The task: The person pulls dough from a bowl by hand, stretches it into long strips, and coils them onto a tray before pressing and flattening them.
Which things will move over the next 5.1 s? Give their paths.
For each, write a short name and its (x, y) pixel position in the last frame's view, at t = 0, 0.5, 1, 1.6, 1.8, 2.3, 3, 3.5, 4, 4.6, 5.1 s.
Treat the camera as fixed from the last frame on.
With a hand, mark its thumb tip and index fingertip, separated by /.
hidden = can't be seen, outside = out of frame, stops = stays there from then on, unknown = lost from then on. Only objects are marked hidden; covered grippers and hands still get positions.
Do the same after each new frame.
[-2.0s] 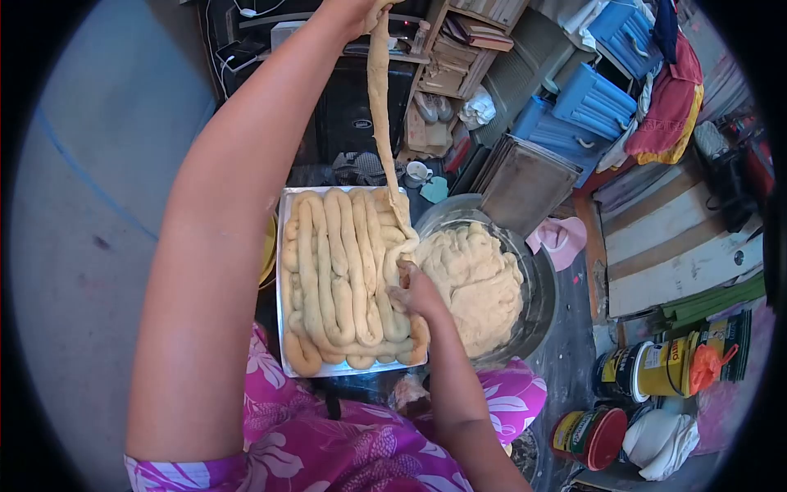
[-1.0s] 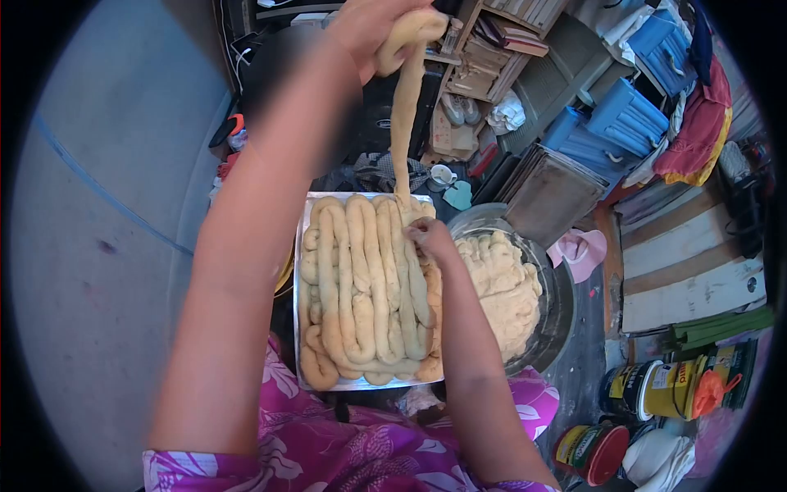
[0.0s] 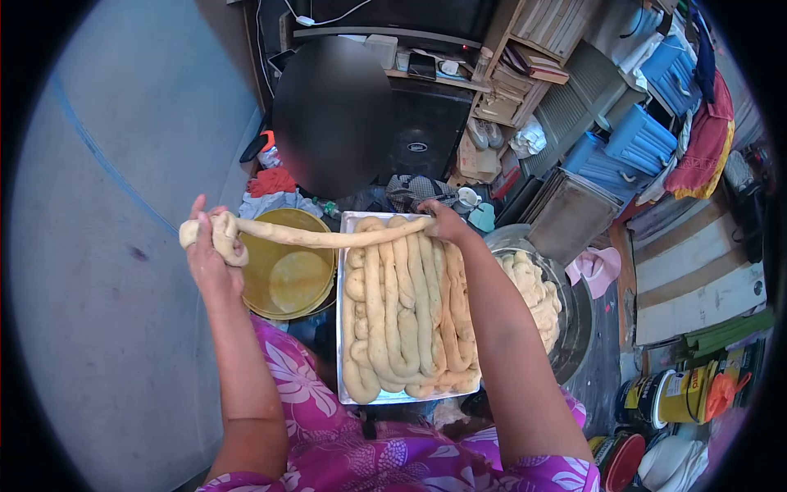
long dough strip: (307, 239) (388, 232) (431, 251) (420, 256) (419, 248) (408, 244) stops
long dough strip: hidden hidden hidden hidden hidden hidden hidden hidden (517, 296) (546, 314) (514, 335)
left hand: (200, 212)/(203, 196) (386, 223)/(383, 199) (427, 251)/(421, 240) (386, 278)/(385, 257) (395, 273)/(392, 247) (377, 266)/(374, 239) (505, 315)/(501, 288) (496, 352)/(490, 330) (489, 314)/(487, 295) (521, 303)/(522, 289) (492, 345)/(490, 333)
right hand: (425, 233)/(420, 212) (421, 249)/(425, 217) (455, 254)/(455, 237) (451, 268)/(456, 250) (453, 261)/(460, 236) (441, 263)/(444, 232) (504, 303)/(515, 295) (493, 328)/(496, 340) (523, 294)/(521, 286) (573, 334)/(572, 333) (532, 341)/(546, 348)

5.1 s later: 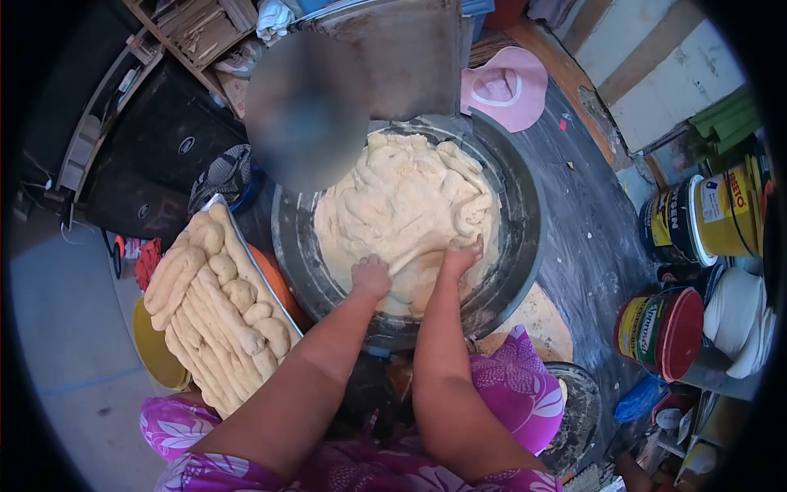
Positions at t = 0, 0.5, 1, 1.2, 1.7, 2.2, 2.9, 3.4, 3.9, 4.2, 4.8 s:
long dough strip: (418, 250) (405, 242) (388, 243) (377, 230) (401, 229) (406, 254) (396, 269) (402, 282) (303, 287) (296, 303) (325, 393)
left hand: (388, 282)/(381, 267) (387, 233)/(383, 237) (370, 249)/(370, 247) (365, 229)/(377, 234) (386, 249)/(386, 249) (387, 298)/(382, 293) (346, 308)/(345, 300) (350, 323)/(351, 314) (307, 248)/(314, 236) (218, 289)/(264, 230) (274, 291)/(317, 279)
right hand: (453, 240)/(483, 236) (426, 233)/(435, 227) (408, 236)/(422, 222) (381, 251)/(370, 234) (416, 250)/(426, 241) (406, 206)/(425, 185) (424, 225)/(436, 222) (445, 233)/(447, 227) (277, 308)/(268, 220) (287, 309)/(296, 249) (254, 397)/(278, 267)

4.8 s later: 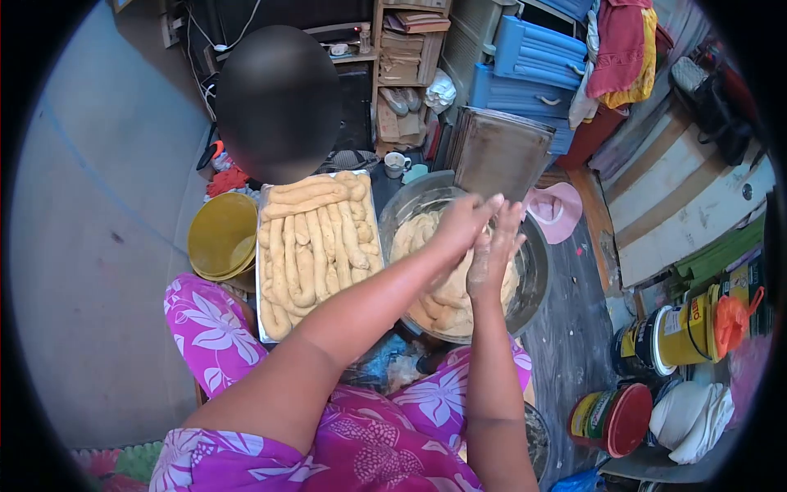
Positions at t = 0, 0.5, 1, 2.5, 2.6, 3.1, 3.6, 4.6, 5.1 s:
long dough strip: (467, 261) (455, 234) (366, 205) (359, 209) (316, 207) (264, 214) (261, 219) (289, 228) (285, 237)
left hand: (499, 200)/(490, 215) (441, 229)/(437, 229) (271, 89)/(296, 62) (282, 184)/(322, 159) (227, 185)/(261, 154) (205, 207)/(208, 200) (236, 214)/(226, 197) (253, 245)/(256, 232) (241, 238)/(249, 240)
right hand: (467, 229)/(487, 201) (445, 244)/(442, 242) (428, 297)/(434, 299) (410, 302)/(414, 290) (407, 312)/(413, 302) (347, 210)/(350, 197) (280, 231)/(280, 216) (343, 228)/(340, 203) (337, 247)/(330, 235)

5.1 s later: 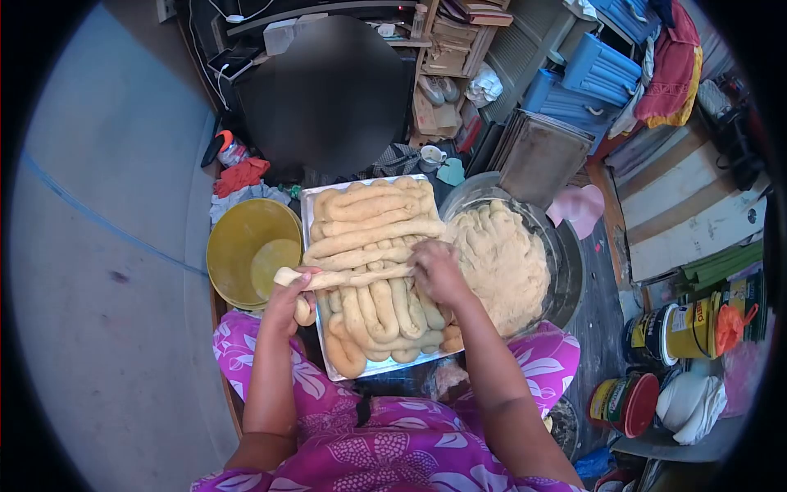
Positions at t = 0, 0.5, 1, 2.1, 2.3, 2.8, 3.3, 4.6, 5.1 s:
long dough strip: (363, 267) (371, 257) (373, 255) (375, 260) (376, 261) (374, 252) (392, 253) stops
left hand: (311, 275)/(318, 274) (336, 286)/(336, 280) (338, 286)/(311, 247) (349, 305)/(341, 265) (342, 297)/(342, 280) (359, 289)/(355, 258) (366, 278)/(357, 243) (424, 281)/(412, 241) (477, 324)/(470, 297)
right hand: (420, 274)/(413, 261) (435, 264)/(431, 251) (415, 266)/(430, 228) (393, 276)/(397, 259) (400, 284)/(401, 270) (377, 280)/(374, 253) (417, 266)/(427, 235) (415, 272)/(427, 234) (486, 314)/(493, 308)

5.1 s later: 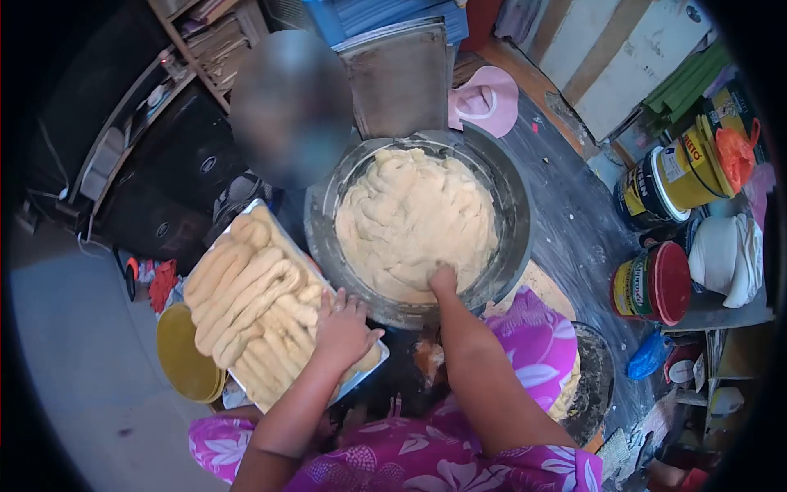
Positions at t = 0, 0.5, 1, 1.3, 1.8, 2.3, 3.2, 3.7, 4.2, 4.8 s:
long dough strip: hidden hidden (468, 189) (447, 190) (478, 155) (487, 156) (477, 199) (480, 190) (488, 191) (486, 195)
left hand: (381, 331)/(361, 301) (384, 331)/(369, 303) (387, 327)/(370, 295) (393, 316)/(379, 286) (436, 250)/(429, 232) (389, 210)/(380, 205) (387, 264)/(373, 250) (411, 273)/(399, 263) (418, 278)/(396, 251) (412, 286)/(415, 285)
right hand: (432, 279)/(438, 266) (450, 177)/(460, 176) (464, 189)/(468, 186) (458, 196)/(457, 191) (551, 102)/(525, 90) (557, 113)/(541, 104) (529, 139)/(552, 121) (523, 138)/(548, 117) (528, 140)/(551, 119) (525, 130)/(537, 105)

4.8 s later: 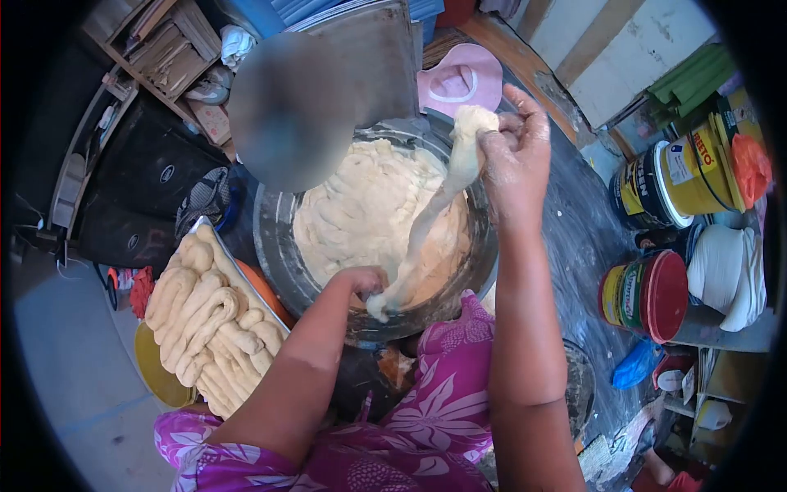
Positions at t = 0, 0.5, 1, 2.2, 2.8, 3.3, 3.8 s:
long dough strip: (428, 218) (417, 239) (417, 239) (386, 245) (304, 272) (319, 262) (286, 289)
left hand: (369, 298)/(373, 296) (387, 284)/(383, 280) (401, 316)/(393, 301) (315, 197)/(371, 201) (251, 186)/(280, 176) (276, 220)/(326, 179) (258, 237)/(312, 180)
right hand: (477, 133)/(498, 95) (442, 164)/(462, 127) (433, 168)/(453, 130) (358, 194)/(349, 184) (310, 284)/(306, 231) (324, 239)/(341, 180) (289, 307)/(312, 213)

